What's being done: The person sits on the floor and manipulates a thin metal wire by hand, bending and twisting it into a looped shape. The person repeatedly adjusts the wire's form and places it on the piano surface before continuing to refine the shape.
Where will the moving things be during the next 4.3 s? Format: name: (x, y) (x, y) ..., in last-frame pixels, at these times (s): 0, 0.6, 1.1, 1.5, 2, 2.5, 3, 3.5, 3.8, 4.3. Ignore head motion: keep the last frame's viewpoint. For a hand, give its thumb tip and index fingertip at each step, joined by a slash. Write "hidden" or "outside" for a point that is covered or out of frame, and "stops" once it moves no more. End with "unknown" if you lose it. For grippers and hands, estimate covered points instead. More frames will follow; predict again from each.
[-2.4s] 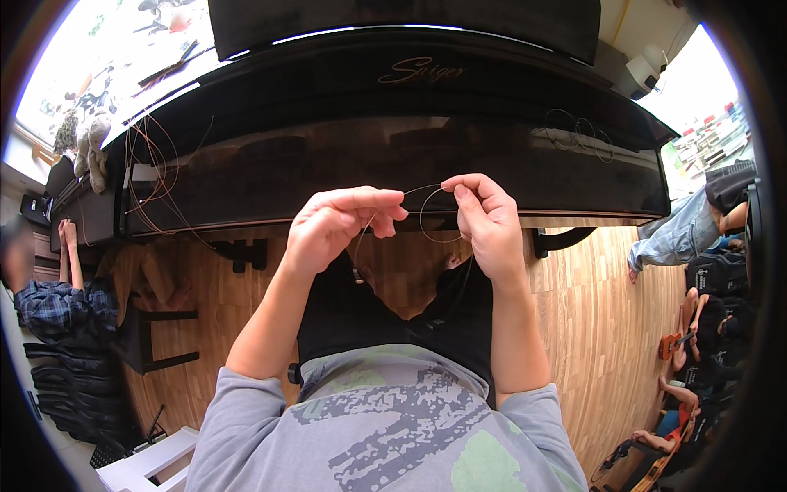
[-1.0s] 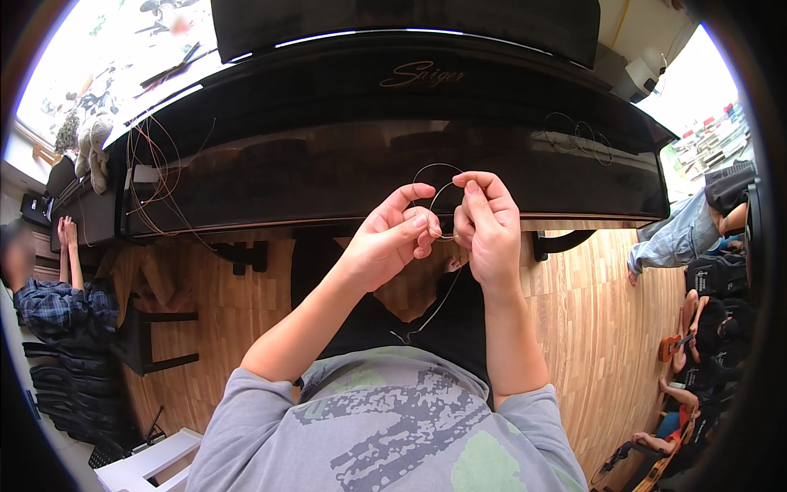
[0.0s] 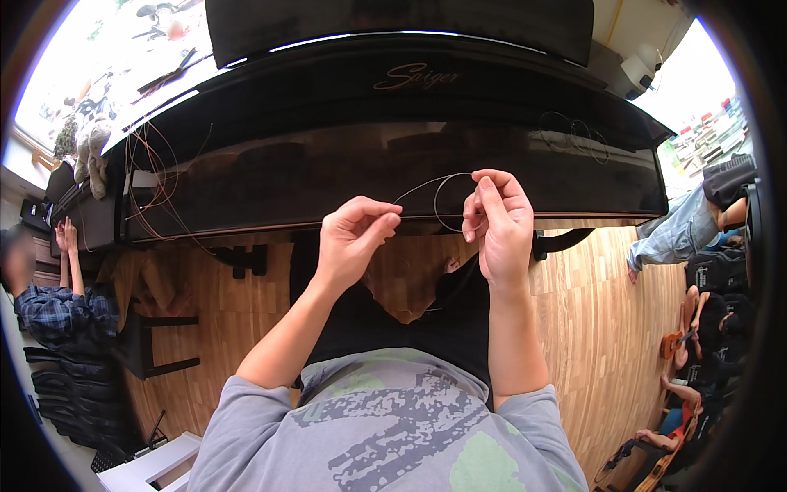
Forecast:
thin silver guitar string: (455, 202) (432, 200) (435, 197) (437, 201) (433, 196) (434, 203) (435, 209) (437, 202) (428, 210) (403, 196)
left hand: (394, 217)/(398, 212) (418, 218)/(434, 211) (411, 208)/(436, 197) (418, 208)/(429, 182) (405, 206)/(414, 195) (402, 202)/(418, 212) (439, 256)/(435, 219) (417, 218)/(420, 199) (406, 191)/(418, 194) (381, 165)/(397, 181)
right hand: (487, 177)/(475, 176) (464, 186)/(453, 185) (464, 185)/(455, 183) (461, 188)/(454, 187) (460, 188)/(453, 187) (456, 188)/(450, 187) (453, 191)/(447, 190) (465, 187)/(458, 185) (451, 193)/(444, 188) (456, 264)/(446, 227)

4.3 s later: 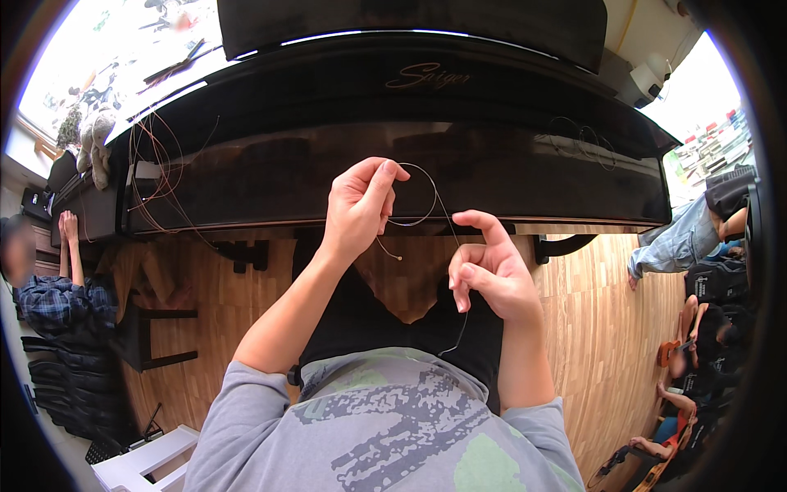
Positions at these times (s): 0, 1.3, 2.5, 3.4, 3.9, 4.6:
thin silver guitar string: (412, 196) (438, 193) (442, 197) (453, 194) (452, 197) (436, 187)
left hand: (391, 164)/(406, 180) (414, 187)/(417, 178) (417, 191)/(422, 179) (430, 196)/(436, 193) (427, 197)/(430, 200) (419, 190)/(423, 191)
right hand: (464, 266)/(454, 229) (489, 247)/(496, 246) (517, 221)/(517, 222) (453, 235)/(465, 214) (455, 237)/(494, 179) (451, 250)/(474, 188)

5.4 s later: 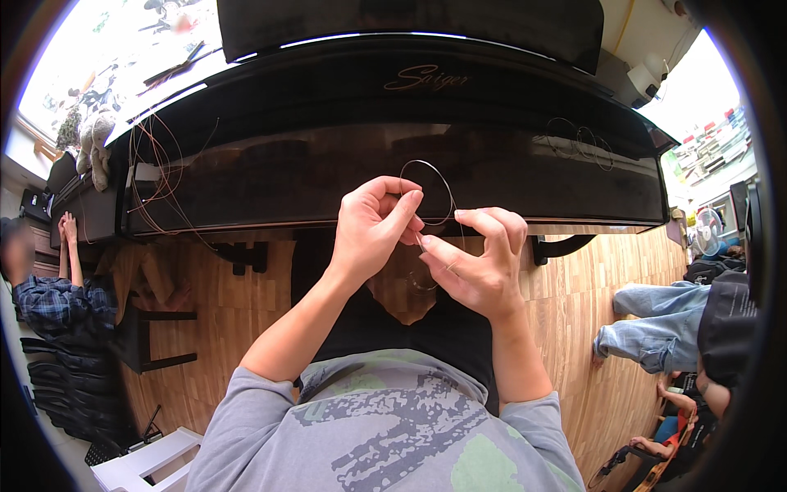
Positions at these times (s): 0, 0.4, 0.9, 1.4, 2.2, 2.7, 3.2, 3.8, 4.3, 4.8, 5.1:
thin silver guitar string: (427, 193) (430, 196) (436, 189) (435, 189) (442, 201) (438, 197) (439, 204) (470, 171) (457, 155) (469, 189) (470, 194)
left hand: (416, 193)/(419, 194) (421, 197)/(423, 196) (419, 200)/(422, 193) (417, 200)/(421, 196) (423, 210)/(425, 205) (419, 202)/(424, 196) (422, 210)/(428, 201) (418, 242)/(425, 225) (410, 221)/(414, 211) (419, 238)/(421, 226) (405, 233)/(409, 217)
right hand: (438, 254)/(432, 243) (446, 245)/(450, 233) (479, 221)/(498, 192) (460, 225)/(498, 219) (467, 211)/(490, 189) (467, 224)/(463, 217) (462, 229)/(457, 226) (487, 201)/(480, 199) (490, 218)/(468, 200) (498, 194)/(487, 201) (491, 194)/(482, 208)

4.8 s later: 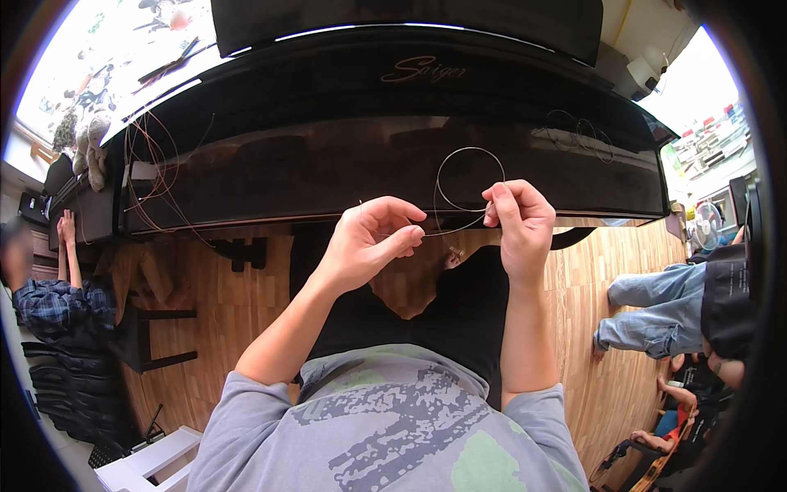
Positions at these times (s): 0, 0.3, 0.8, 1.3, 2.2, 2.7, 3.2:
thin silver guitar string: (470, 181) (471, 185) (474, 173) (475, 177) (459, 185) (447, 191) (435, 199)
left hand: (419, 231)/(421, 219) (405, 226)/(409, 210) (420, 252)/(400, 249) (414, 221)/(408, 205) (443, 277)/(437, 250) (401, 215)/(404, 214) (376, 188)/(378, 175)
right hand: (499, 186)/(488, 193) (492, 186)/(483, 200) (493, 188)/(479, 192) (502, 187)/(486, 199) (498, 185)/(485, 201) (475, 198)/(463, 211) (458, 206)/(453, 227)

